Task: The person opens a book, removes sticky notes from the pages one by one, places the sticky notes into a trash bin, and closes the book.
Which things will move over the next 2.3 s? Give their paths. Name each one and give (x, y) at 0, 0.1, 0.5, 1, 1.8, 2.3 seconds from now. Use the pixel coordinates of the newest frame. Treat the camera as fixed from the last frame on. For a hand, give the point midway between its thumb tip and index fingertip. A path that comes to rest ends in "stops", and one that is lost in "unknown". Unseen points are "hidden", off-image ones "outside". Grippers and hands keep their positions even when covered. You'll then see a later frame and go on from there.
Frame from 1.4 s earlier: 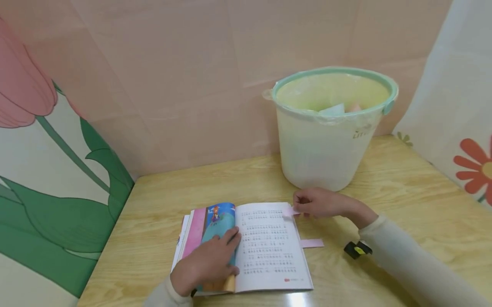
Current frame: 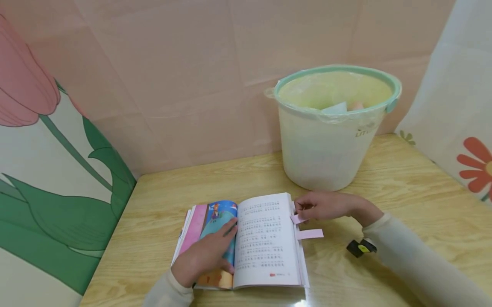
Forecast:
pink sticky tab: (298, 219) (298, 219) (295, 213) (287, 216) (284, 207) hidden
left hand: (250, 248) (250, 248) (250, 248) (250, 247) (259, 224) unknown
right hand: (313, 218) (314, 218) (312, 210) (307, 211) (299, 208) unknown

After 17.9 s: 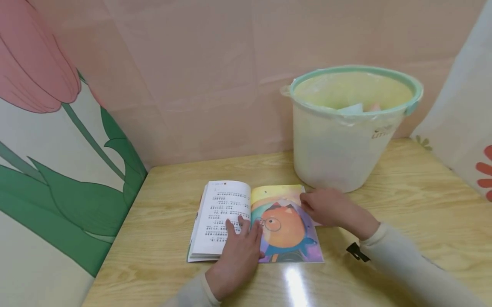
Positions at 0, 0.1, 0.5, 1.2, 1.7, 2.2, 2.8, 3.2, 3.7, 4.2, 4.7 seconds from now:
pink sticky tab: (317, 223) (317, 223) (317, 223) (316, 223) (319, 220) (317, 215) (302, 201) (289, 201) (291, 205) hidden hidden
right hand: (318, 207) (319, 211) (317, 216) (323, 219) (327, 219) (325, 214) (311, 204) (304, 202) (310, 205) (307, 207) (293, 235)

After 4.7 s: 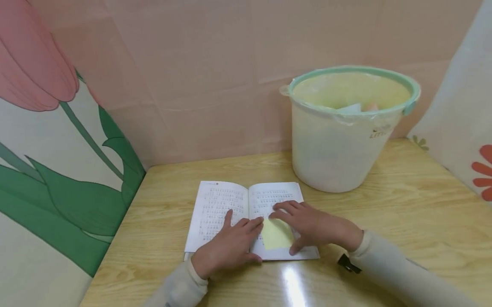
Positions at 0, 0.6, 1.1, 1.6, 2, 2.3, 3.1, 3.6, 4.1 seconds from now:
yellow square sticky note: (277, 234) (276, 237) (273, 230) (271, 227) (271, 225) (272, 223) (279, 212) (284, 205) (287, 196)
left hand: (274, 242) (271, 250) stops
right hand: (292, 234) (290, 238) (289, 232) (290, 229) (293, 227) (298, 228) (305, 217) (308, 209) (311, 203)

